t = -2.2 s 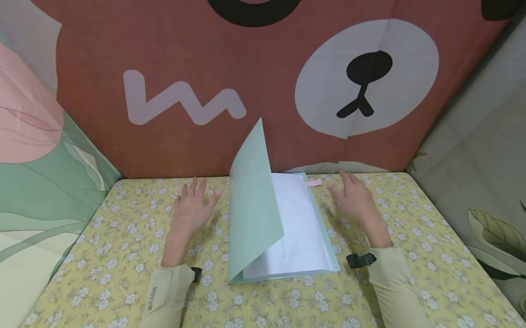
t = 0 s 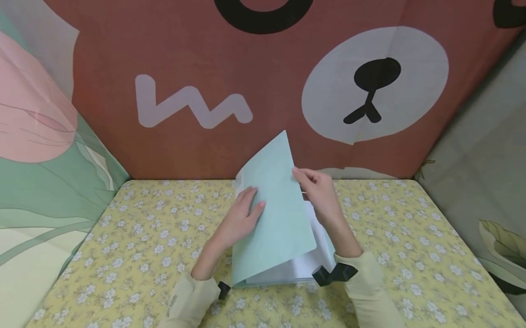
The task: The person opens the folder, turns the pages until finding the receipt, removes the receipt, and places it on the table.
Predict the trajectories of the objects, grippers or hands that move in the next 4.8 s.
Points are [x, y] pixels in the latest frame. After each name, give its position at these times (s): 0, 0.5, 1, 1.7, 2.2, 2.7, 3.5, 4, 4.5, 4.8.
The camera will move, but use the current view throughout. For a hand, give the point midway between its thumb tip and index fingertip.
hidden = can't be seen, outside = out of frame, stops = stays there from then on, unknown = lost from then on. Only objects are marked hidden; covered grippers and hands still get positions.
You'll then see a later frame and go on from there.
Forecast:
mint green folder: [270, 219] [258, 224] [241, 227] [233, 228] stops
left hand: [262, 194] [260, 187] [240, 188] [164, 193] [138, 208] [168, 215] [240, 218] [270, 233] [275, 238] [275, 240]
right hand: [293, 173] [271, 182] [242, 202] [257, 195] [274, 185] [285, 183] [295, 182] [307, 182] [311, 189] [310, 194]

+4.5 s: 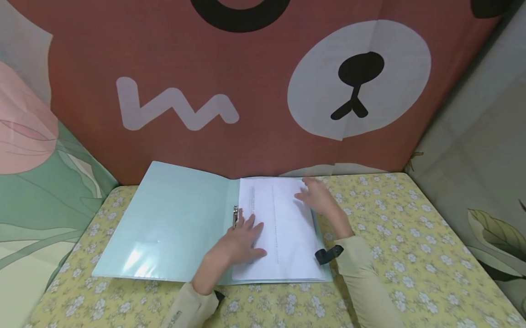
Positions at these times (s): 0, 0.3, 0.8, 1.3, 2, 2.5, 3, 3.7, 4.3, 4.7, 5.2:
white sheet with a narrow printed column: [275, 228] [275, 228] [275, 228] [275, 228] [275, 228] [275, 228] [273, 226] [267, 226] [264, 224] [266, 225] [261, 224]
right hand: [302, 187] [301, 192] [301, 193] [300, 193] [300, 190] [301, 189] [299, 189] [296, 184] [302, 176] [296, 179] [291, 178]

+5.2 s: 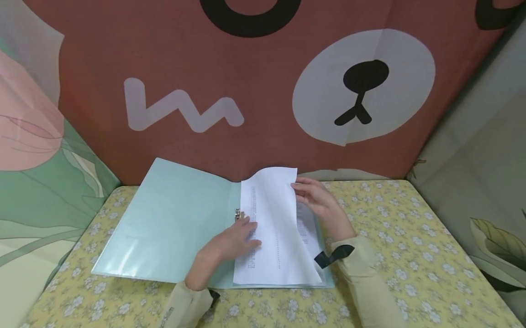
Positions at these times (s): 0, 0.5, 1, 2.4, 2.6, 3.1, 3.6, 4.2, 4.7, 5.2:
white sheet with a narrow printed column: [275, 227] [269, 226] [264, 227] [262, 232] [261, 233] [249, 230] [238, 226] [222, 225] [210, 230] [207, 232]
left hand: [260, 233] [259, 214] [253, 204] [251, 211] [247, 211] [230, 204] [219, 201] [199, 198] [187, 212] [184, 221]
right hand: [293, 182] [284, 183] [272, 189] [259, 197] [259, 195] [270, 188] [274, 186] [285, 179] [295, 174] [298, 173]

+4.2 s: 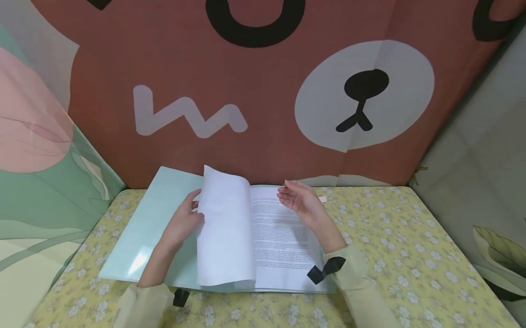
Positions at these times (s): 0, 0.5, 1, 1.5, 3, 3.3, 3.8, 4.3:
white sheet with a narrow printed column: [225, 229] [213, 233] [211, 235] stops
left hand: [203, 202] [191, 215] [187, 224] [196, 226] [253, 236] [254, 241] [250, 237] unknown
right hand: [288, 184] [298, 179] [301, 179] [303, 178] [309, 181] [309, 182] [307, 186] [303, 195]

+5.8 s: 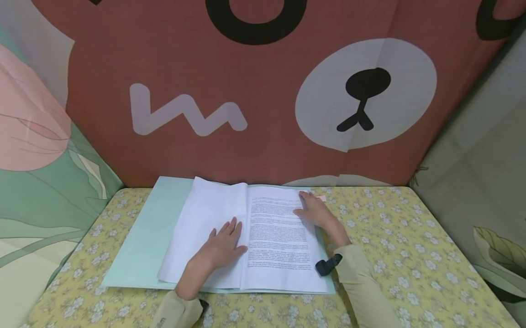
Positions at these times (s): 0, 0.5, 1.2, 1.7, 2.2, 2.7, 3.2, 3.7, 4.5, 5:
white sheet with dense paragraphs: [281, 237] [281, 236] [282, 233] [280, 233] [276, 231] [270, 230] [265, 231] [226, 232] [216, 235] [213, 233]
right hand: [300, 200] [298, 200] [311, 185] [301, 191] [296, 190] [290, 187] [272, 190] [241, 185] [229, 187] [275, 180]

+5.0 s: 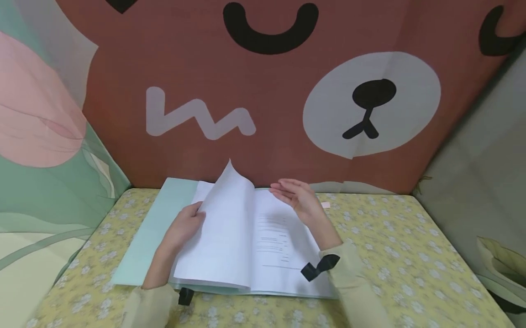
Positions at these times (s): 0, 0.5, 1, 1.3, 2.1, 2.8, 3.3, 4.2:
left hand: [206, 208] [202, 211] [193, 217] [192, 220] [194, 225] [218, 223] [244, 235] [242, 236]
right hand: [282, 182] [308, 192] [306, 196] [309, 200] [308, 203] stops

